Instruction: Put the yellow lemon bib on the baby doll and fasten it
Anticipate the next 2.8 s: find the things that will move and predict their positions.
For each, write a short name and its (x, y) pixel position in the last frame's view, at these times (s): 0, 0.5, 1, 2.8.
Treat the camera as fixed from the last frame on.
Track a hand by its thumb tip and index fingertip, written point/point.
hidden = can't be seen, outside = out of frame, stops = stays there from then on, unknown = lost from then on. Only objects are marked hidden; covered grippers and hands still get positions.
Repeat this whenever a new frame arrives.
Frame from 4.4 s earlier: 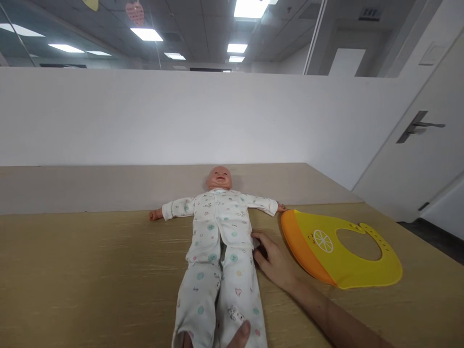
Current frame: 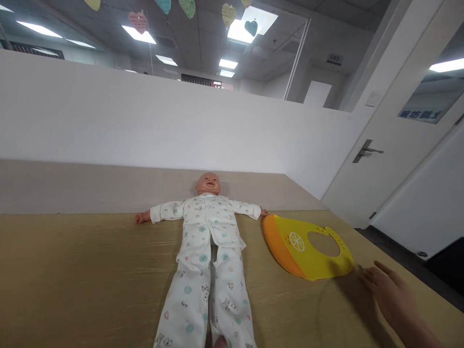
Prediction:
right hand: (369, 269)/(373, 264) (362, 276)/(367, 272) (343, 272)/(344, 263) (327, 258)/(328, 248)

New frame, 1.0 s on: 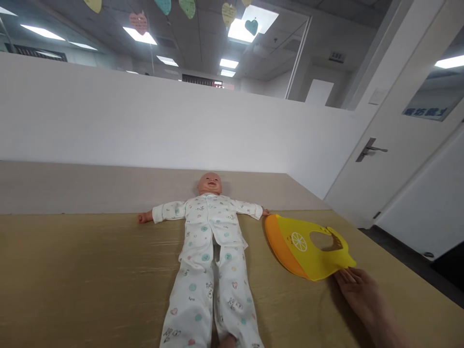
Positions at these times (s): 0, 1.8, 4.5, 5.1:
yellow lemon bib: (304, 246) (302, 246) (227, 283) (213, 208)
right hand: (345, 272)/(346, 263) (329, 257)/(330, 248) (321, 245)/(305, 245) (244, 165)/(243, 179)

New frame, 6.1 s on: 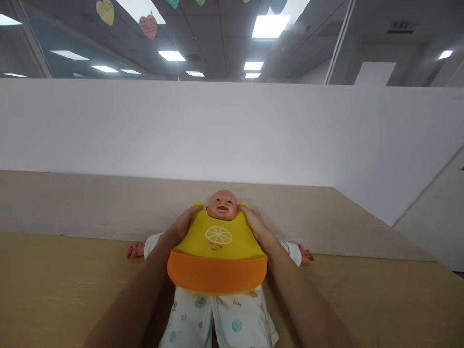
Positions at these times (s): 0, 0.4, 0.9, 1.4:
yellow lemon bib: (218, 246) (219, 254) (221, 258) (219, 260)
right hand: (238, 207)/(236, 212) (239, 216)/(237, 216) (226, 221)/(224, 220) (225, 222)/(224, 220)

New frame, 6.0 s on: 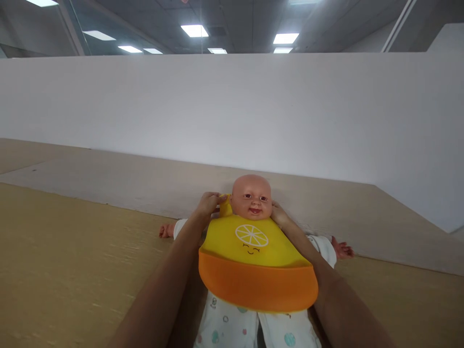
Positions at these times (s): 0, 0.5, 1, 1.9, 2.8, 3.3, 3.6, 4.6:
left hand: (231, 198)/(223, 202) (227, 196)/(229, 198) (229, 196)/(234, 200) (231, 209)/(219, 213) (227, 198)/(224, 202) (233, 200)/(230, 204) (230, 199)/(238, 197) (230, 198)/(231, 206)

